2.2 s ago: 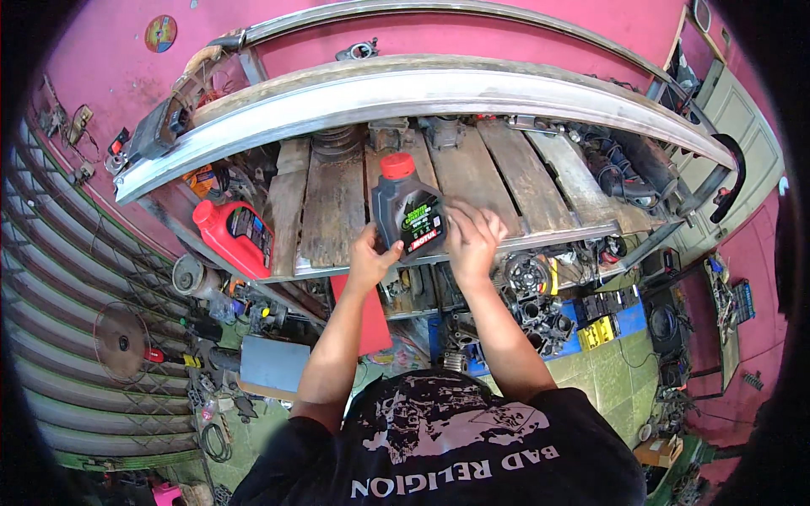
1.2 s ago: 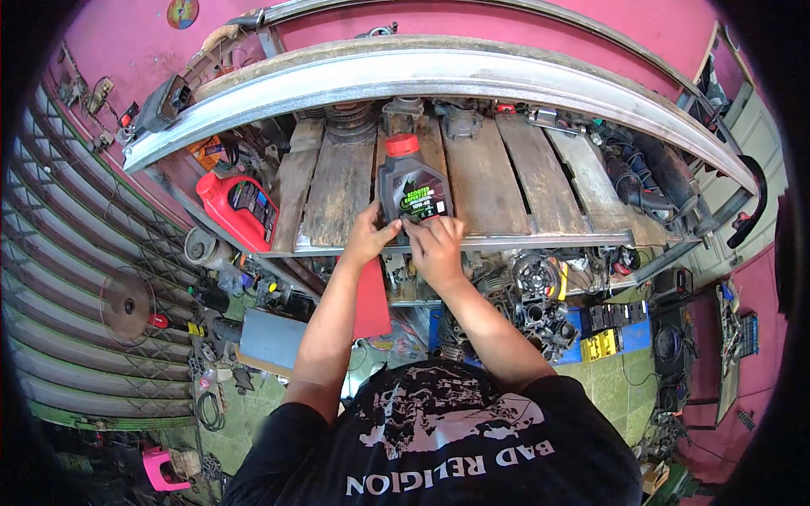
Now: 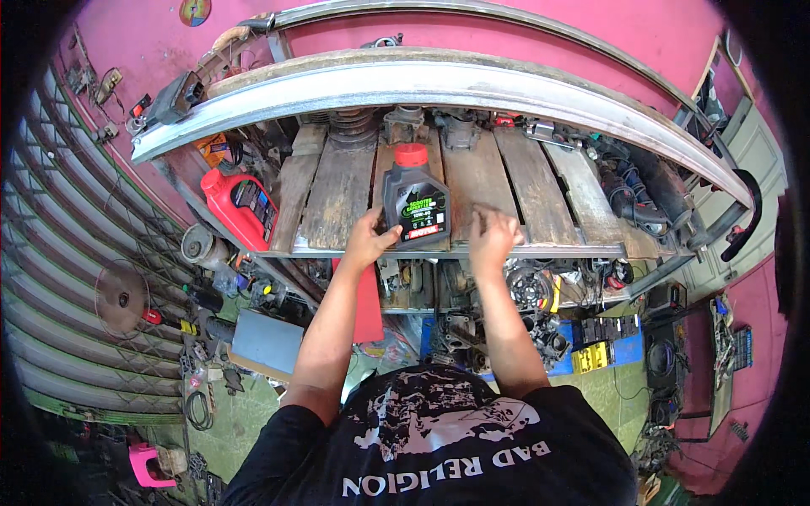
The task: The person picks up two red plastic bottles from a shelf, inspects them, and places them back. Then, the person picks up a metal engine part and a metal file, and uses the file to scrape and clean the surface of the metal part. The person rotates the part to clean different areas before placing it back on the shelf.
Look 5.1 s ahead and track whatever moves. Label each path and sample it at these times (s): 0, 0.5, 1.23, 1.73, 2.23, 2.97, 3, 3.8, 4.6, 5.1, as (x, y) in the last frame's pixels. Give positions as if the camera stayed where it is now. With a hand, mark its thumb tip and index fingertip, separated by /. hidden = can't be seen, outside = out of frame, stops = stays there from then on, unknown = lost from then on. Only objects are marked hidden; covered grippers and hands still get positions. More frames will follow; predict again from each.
dark grey oil bottle with red cap: (415, 199) (410, 192) (406, 199) (393, 193) (405, 199) (404, 201) (403, 201) (397, 204) (399, 199) (395, 195)
small dark scrap of rag: (478, 213) (470, 216) hidden hidden (429, 232) (419, 244) (418, 244) (427, 228) (418, 221) (411, 217)
left hand: (402, 228)/(398, 209) (370, 190)/(362, 172) (413, 175)/(405, 147) (412, 165)/(406, 147) (412, 166)/(405, 149) (418, 179)/(404, 147) (417, 180)/(403, 147) (399, 182)/(406, 150) (393, 230)/(372, 215) (384, 221)/(372, 211)
right hand: (474, 219)/(475, 212) (468, 216)/(468, 209) (428, 181)/(429, 174) (398, 196)/(394, 188) (421, 234)/(425, 229) (412, 257)/(406, 252) (414, 254)/(409, 250) (416, 228)/(419, 223) (402, 221)/(404, 214) (406, 215)/(407, 211)

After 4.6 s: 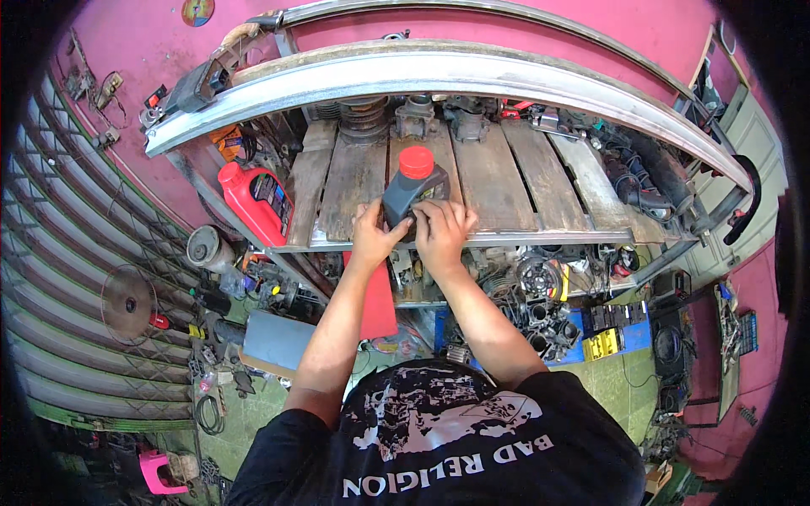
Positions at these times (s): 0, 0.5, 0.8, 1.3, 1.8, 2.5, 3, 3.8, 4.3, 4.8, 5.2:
dark grey oil bottle with red cap: (415, 190) (409, 187) (411, 187) (411, 189) (421, 198) (415, 193) (414, 195) (414, 194) (415, 194) (414, 194) (401, 202)
small dark scrap of rag: (435, 211) (428, 207) (434, 225) hidden hidden hidden (447, 215) (443, 239) (458, 204) hidden hidden
left hand: (410, 222)/(388, 207) (400, 213)/(387, 204) (400, 212)/(388, 204) (402, 217)/(390, 203) (406, 224)/(396, 199) (417, 179)/(398, 160) (416, 181)/(397, 167) (413, 185)/(394, 163) (418, 192)/(396, 168) (421, 192)/(397, 171) (419, 197)/(394, 176)
right hand: (421, 212)/(423, 204) (423, 206)/(425, 201) (424, 225)/(425, 219) (441, 214)/(445, 208) (455, 190)/(454, 186) (445, 184)/(439, 176) (439, 214)/(443, 208) (437, 238)/(440, 233) (448, 204)/(449, 200) (401, 149)/(398, 145) (404, 179)/(392, 173)

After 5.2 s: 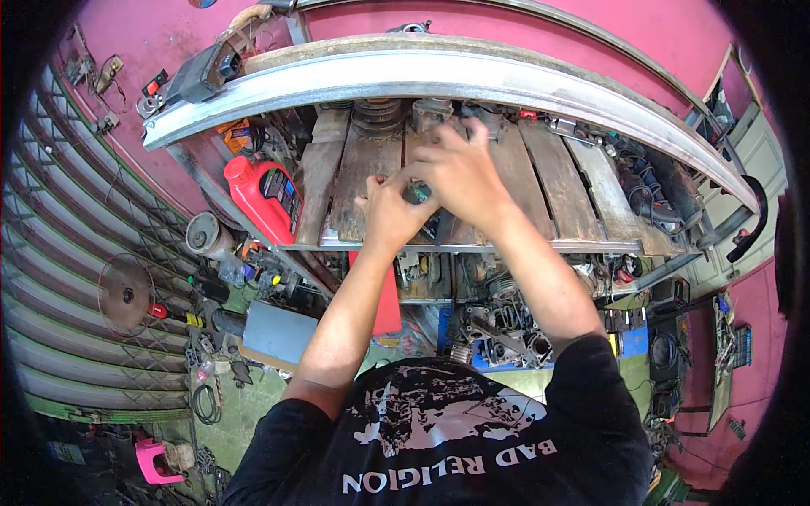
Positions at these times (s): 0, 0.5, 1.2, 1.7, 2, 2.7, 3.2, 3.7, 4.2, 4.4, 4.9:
dark grey oil bottle with red cap: (421, 202) (432, 196) (430, 200) (418, 210) (402, 214) (390, 218) (375, 206) (353, 206) (321, 206) (309, 204) (304, 201)
small dark scrap of rag: hidden hidden hidden (452, 241) (464, 235) (431, 262) (482, 209) (471, 218) stops
left hand: (441, 198)/(415, 174) (445, 196)/(419, 166) (442, 237)/(397, 190) (387, 198)/(437, 204) (371, 212)/(424, 203) (370, 227)/(398, 209) (392, 230)/(356, 217) (359, 245)/(348, 226) (321, 240)/(316, 221) (311, 241)/(302, 235) (304, 242)/(299, 242)
right hand: (428, 179)/(415, 173) (448, 153)/(442, 148) (457, 227)/(459, 220) (444, 233)/(448, 221) (447, 228)/(455, 220) (424, 254)/(433, 254) (468, 217)/(478, 208) (373, 257)/(375, 221) (341, 252)/(349, 213) (335, 248)/(341, 211) (338, 247)/(336, 210)

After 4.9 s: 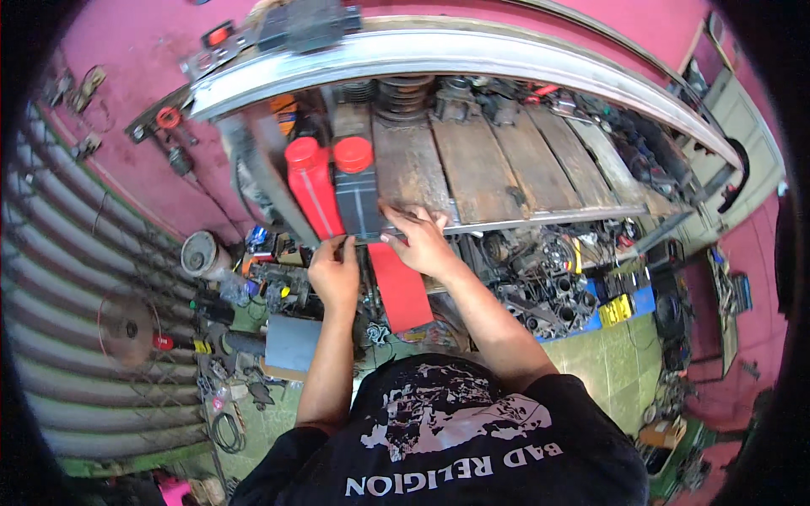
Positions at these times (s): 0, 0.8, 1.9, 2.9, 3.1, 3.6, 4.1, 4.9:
long-handled wire brush: hidden hidden hidden (534, 350) (532, 326) (516, 314) (569, 175) (560, 180)
small dark scrap of rag: (515, 196) (523, 223) hidden hidden hidden hidden hidden hidden
left hand: (349, 239)/(342, 240) (430, 289)/(425, 281) (568, 348)/(565, 347) (526, 375)/(520, 374) (506, 377)/(500, 376) (477, 362)/(473, 358) (484, 333)/(480, 328) (482, 358)/(475, 355)
right hand: (387, 240)/(383, 202) (511, 241)/(507, 234) (615, 305)/(615, 300) (548, 362)/(553, 350) (543, 345)/(548, 329) (528, 326)/(531, 316) (578, 199)/(583, 180) (567, 264)/(573, 243)

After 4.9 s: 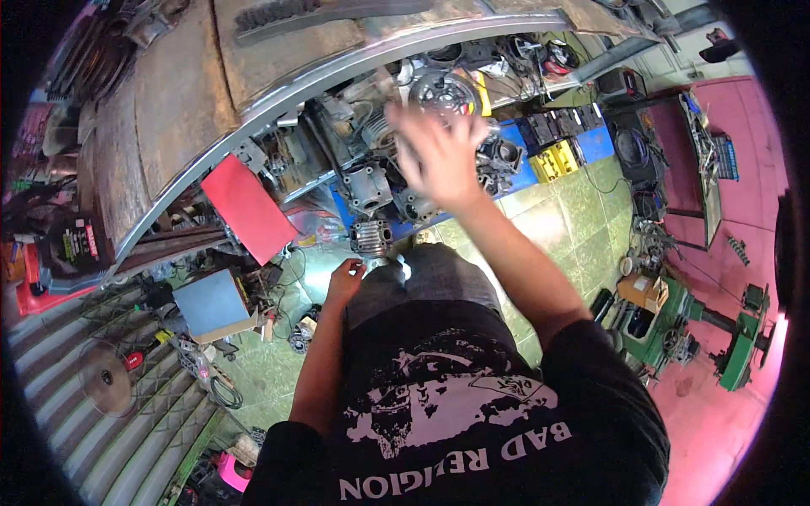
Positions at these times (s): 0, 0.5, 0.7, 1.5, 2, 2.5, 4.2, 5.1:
grey metal cylinder head: (367, 187) (367, 187) (367, 187) (367, 187) (360, 188) (365, 190) (138, 128) (159, 109)
left hand: (365, 265)/(359, 261) (385, 278)/(379, 274) (411, 271)/(404, 268) (385, 228)/(354, 223) (373, 204)/(352, 197) (356, 195)/(355, 200) (108, 95)/(110, 92) (180, 157)/(134, 152)
right hand: (402, 141)/(392, 107) (510, 275)/(515, 261) (511, 286)/(514, 275) (401, 219)/(386, 192) (376, 204)/(367, 167) (383, 203)/(368, 172) (151, 176)/(169, 75) (359, 36)/(361, 2)

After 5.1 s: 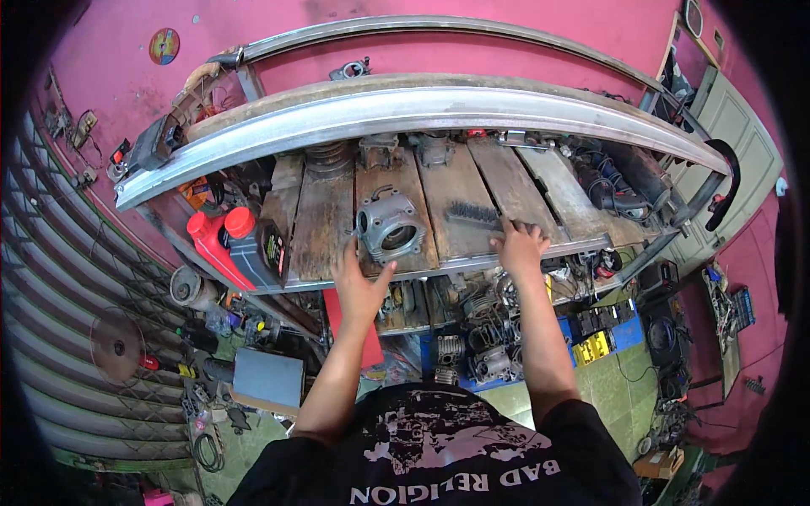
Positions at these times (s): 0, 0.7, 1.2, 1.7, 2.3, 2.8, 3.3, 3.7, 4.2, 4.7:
grey metal cylinder head: (390, 226) (385, 237) (388, 244) (388, 243) (386, 240) (387, 236) (387, 232) (388, 235) stops
long-handled wire brush: (489, 220) (492, 240) (476, 270) (452, 273) (393, 221) (396, 212) (402, 199) (394, 200) (383, 225) (374, 222)
left hand: (389, 263)/(357, 238) (371, 259)/(355, 237) (381, 273)/(357, 247) (390, 267)/(359, 220) (390, 260)/(366, 219) (390, 259)/(364, 217) (393, 257)/(358, 219) (395, 255)/(359, 219) (391, 259)/(355, 232) (391, 267)/(369, 249)
right hand: (499, 241)/(505, 220) (510, 257)/(511, 247) (483, 287)/(484, 274) (456, 313)/(472, 287) (416, 264)/(419, 235) (421, 254)/(420, 225) (421, 247)/(418, 217) (419, 246)/(416, 218) (411, 267)/(403, 235) (407, 268)/(396, 234)

